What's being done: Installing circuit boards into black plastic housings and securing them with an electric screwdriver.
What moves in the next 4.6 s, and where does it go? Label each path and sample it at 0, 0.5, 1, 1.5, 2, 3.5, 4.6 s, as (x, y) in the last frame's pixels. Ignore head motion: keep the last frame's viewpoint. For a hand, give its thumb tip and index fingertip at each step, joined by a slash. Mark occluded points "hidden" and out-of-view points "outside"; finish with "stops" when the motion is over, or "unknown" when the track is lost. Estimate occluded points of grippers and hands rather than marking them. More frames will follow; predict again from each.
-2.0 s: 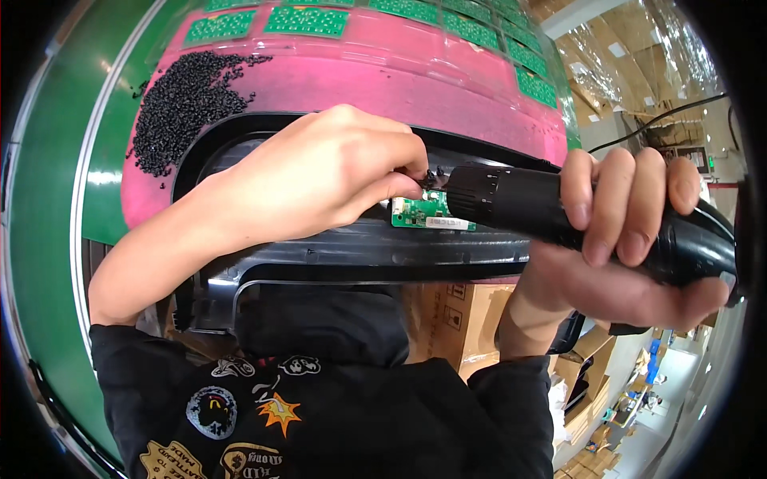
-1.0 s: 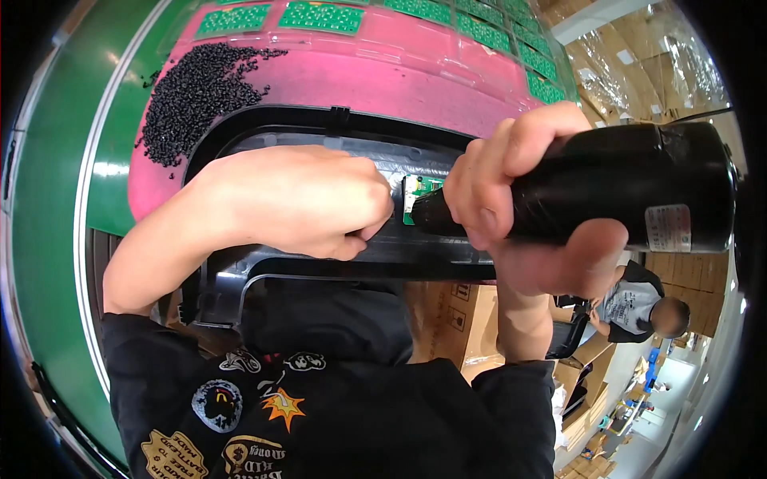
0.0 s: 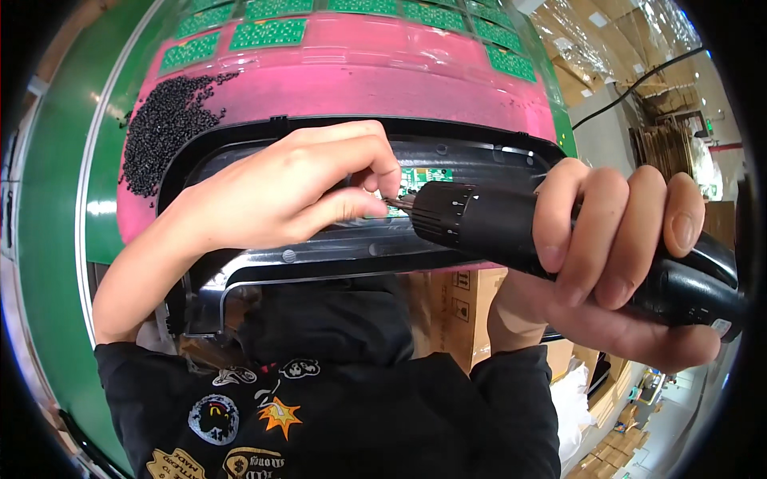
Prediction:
black electric screwdriver: (569, 242) (588, 173) (593, 150) (491, 90) stops
black plastic housing: (354, 234) (354, 234) (354, 234) (362, 208) (276, 77) (46, 328) (46, 328)
black plastic housing: (575, 318) (575, 318) (575, 318) (575, 318) (575, 318) (648, 216) (376, 220)
left hand: (367, 211)/(373, 187) (349, 208)/(359, 189) (252, 106)/(281, 54) (194, 300)/(190, 295) (98, 305)/(81, 293) (191, 202)/(168, 205) (180, 217)/(150, 210)
right hand: (697, 374)/(672, 214) (674, 194)/(567, 125) (653, 153)/(554, 106) (596, 120)/(585, 111) (630, 226)/(632, 226) (582, 301)/(590, 298) (514, 76)/(496, 45)

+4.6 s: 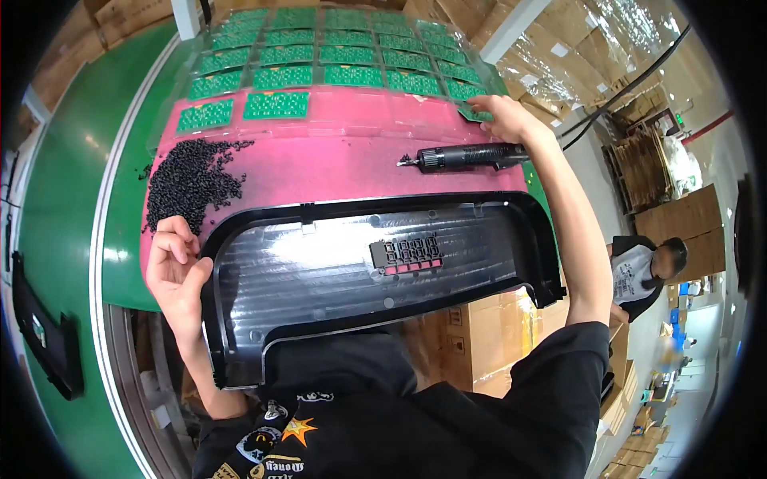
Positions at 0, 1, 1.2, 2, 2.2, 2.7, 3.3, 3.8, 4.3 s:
black electric screwdriver: (470, 157) (470, 157) (470, 157) (470, 157) (470, 157) (463, 147) (497, 132) (540, 216) (546, 269)
green circuit board: (475, 114) (443, 187) (421, 231) (406, 250) (408, 250) (409, 243) stops
left hand: (209, 263)/(183, 255) (381, 240)/(396, 156) (381, 260)/(396, 208) (369, 273)/(384, 226) (371, 278)/(387, 227) (378, 269)/(383, 213) (395, 247)/(383, 221) (375, 220)/(381, 221) (397, 257)/(401, 250)
right hand: (485, 126)/(468, 100) (488, 223)/(494, 140) (455, 255)/(461, 203) (444, 266)/(444, 223) (446, 268)/(449, 213) (450, 144)/(459, 143) (446, 182)/(560, 104) (615, 192)/(562, 152) (641, 321)/(621, 245)

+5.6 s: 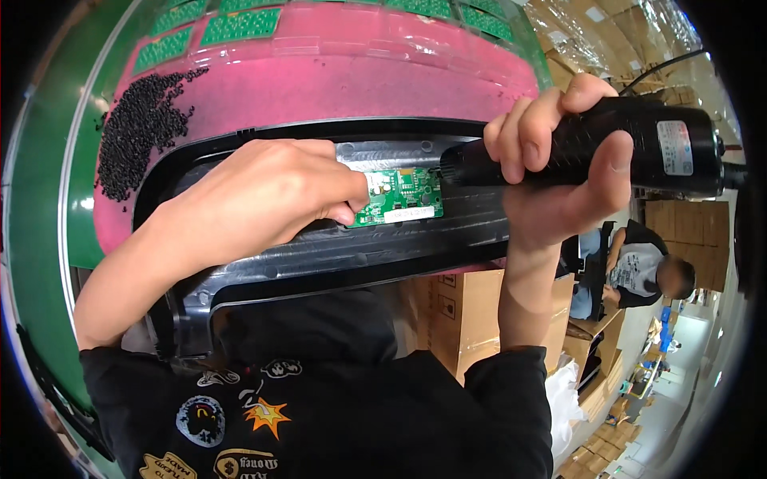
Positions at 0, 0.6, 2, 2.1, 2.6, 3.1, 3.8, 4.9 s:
black electric screwdriver: (585, 150) (568, 190) (488, 89) (503, 112) (560, 237) (535, 248) (480, 230) (605, 215)
left hand: (341, 217)/(353, 200) (343, 212)/(346, 195) (342, 129)/(330, 112) (341, 144)/(330, 124) (355, 200)/(358, 172) (341, 165)/(339, 153) (347, 171)/(342, 155) (353, 223)/(345, 137)
right hand: (643, 147)/(564, 89) (694, 236)/(637, 125) (532, 83)/(404, 35) (620, 94)/(461, 26) unknown

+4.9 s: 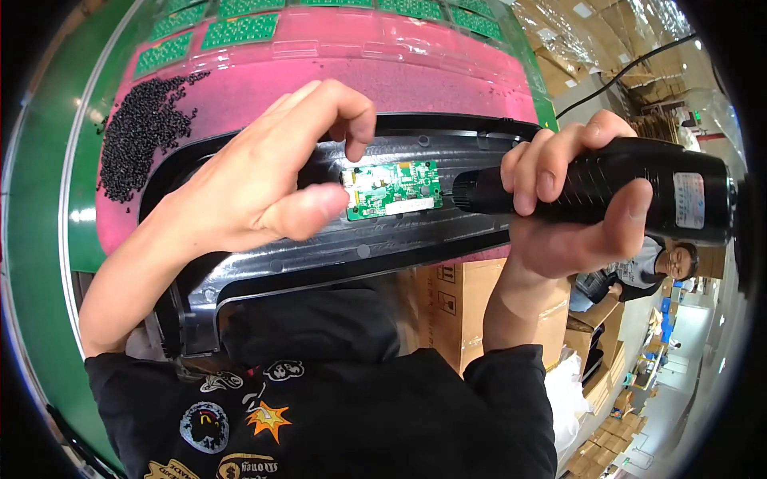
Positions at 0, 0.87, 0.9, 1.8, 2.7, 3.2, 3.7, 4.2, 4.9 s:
black electric screwdriver: (593, 188) (583, 166) (582, 166) hidden (455, 84) stops
black plastic housing: (354, 228) (354, 228) (354, 228) (264, 188) (36, 342) stops
black plastic housing: hidden (581, 326) (581, 326) (581, 326) hidden hidden (616, 215) (329, 216) (330, 210)
green circuit board: (393, 189) (393, 189) (393, 189) (244, 178) hidden hidden hidden hidden hidden
left hand: (360, 203)/(346, 131) (87, 237)/(95, 248) (108, 234)/(111, 262) (82, 368)/(86, 308) (115, 236)/(57, 198) (148, 216)/(77, 154) (132, 205)/(122, 176) (162, 269)/(163, 203) (159, 221)/(140, 209)
right hand: (666, 190)/(586, 119) (617, 182)/(541, 120) (615, 192)/(539, 125) (651, 203)/(654, 192) (556, 266)/(550, 272) (571, 271)/(564, 263) (586, 316)/(590, 314) (474, 248)/(475, 221) (255, 37)/outside

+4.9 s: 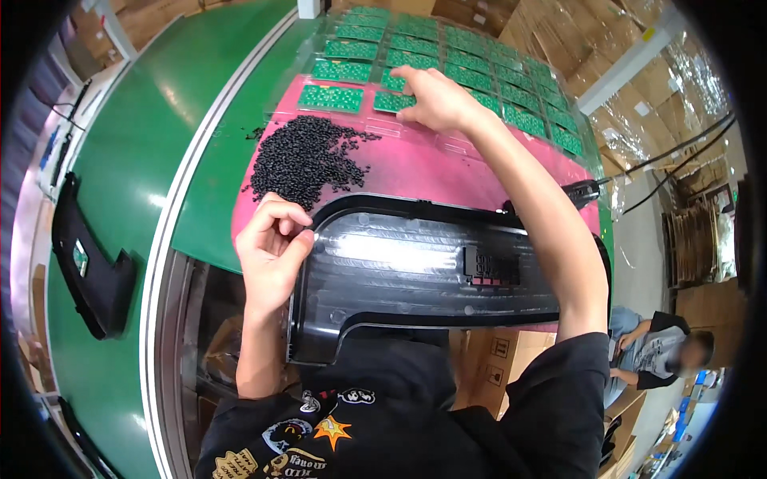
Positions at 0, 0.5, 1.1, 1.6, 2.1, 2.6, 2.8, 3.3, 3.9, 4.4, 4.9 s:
black electric screwdriver: (573, 194) (573, 194) (573, 194) (573, 194) (573, 194) (573, 194) (573, 194) (552, 156) (621, 254) (619, 288) (615, 269)
black plastic housing: (437, 269) (456, 273) (456, 273) (456, 273) (456, 273) (434, 261) (450, 272) stops
green circuit board: (394, 103) (515, 164) (487, 256) (479, 257) (481, 257) stops
left hand: (313, 237)/(307, 221) (422, 233)/(407, 141) (444, 272)/(458, 227) (431, 271)/(448, 229) (434, 273)/(447, 230) (400, 143)/(400, 122) (329, 171)/(341, 148) (334, 142)/(337, 133) (506, 243)/(511, 239) (485, 264)/(489, 249) (474, 253)/(482, 239)
right hand: (406, 113)/(399, 71) (510, 181)/(517, 78) (512, 279)/(523, 241) unknown

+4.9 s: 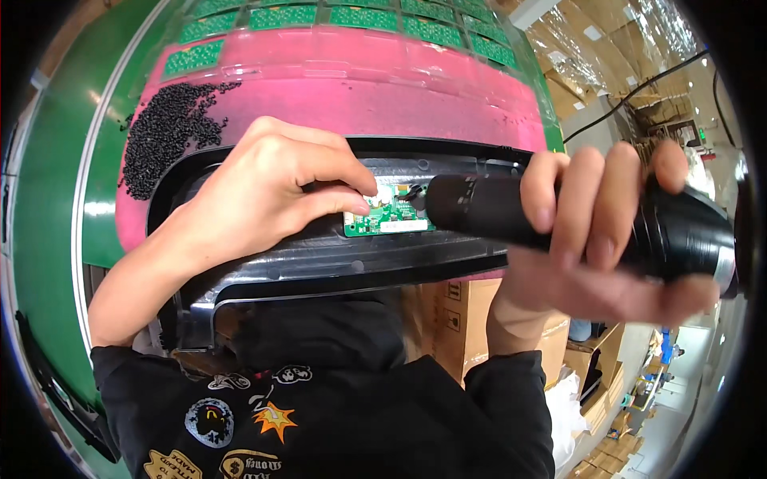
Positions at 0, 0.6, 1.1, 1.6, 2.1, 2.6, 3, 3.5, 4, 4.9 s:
black electric screwdriver: (578, 219) (566, 151) (553, 126) (564, 204) (541, 173) (532, 143) (513, 135) (497, 123) (543, 213) (518, 211)
left hand: (358, 207)/(366, 186) (359, 214)/(353, 194) (324, 224)/(337, 211) (359, 215)/(359, 201) (362, 202)/(367, 168) (319, 158)/(325, 146) (329, 150)/(327, 137) (336, 164)/(335, 146) (349, 197)/(356, 180) (360, 178)/(335, 168)
right hand: (716, 309)/(675, 140) (635, 149)/(547, 94) (601, 114)/(502, 83) (708, 227)/(639, 128) (701, 179)/(613, 83) (664, 123)/(511, 45) (599, 105)/(454, 67) (503, 125)/(398, 71) (695, 350)/(636, 151) (596, 350)/(467, 150)

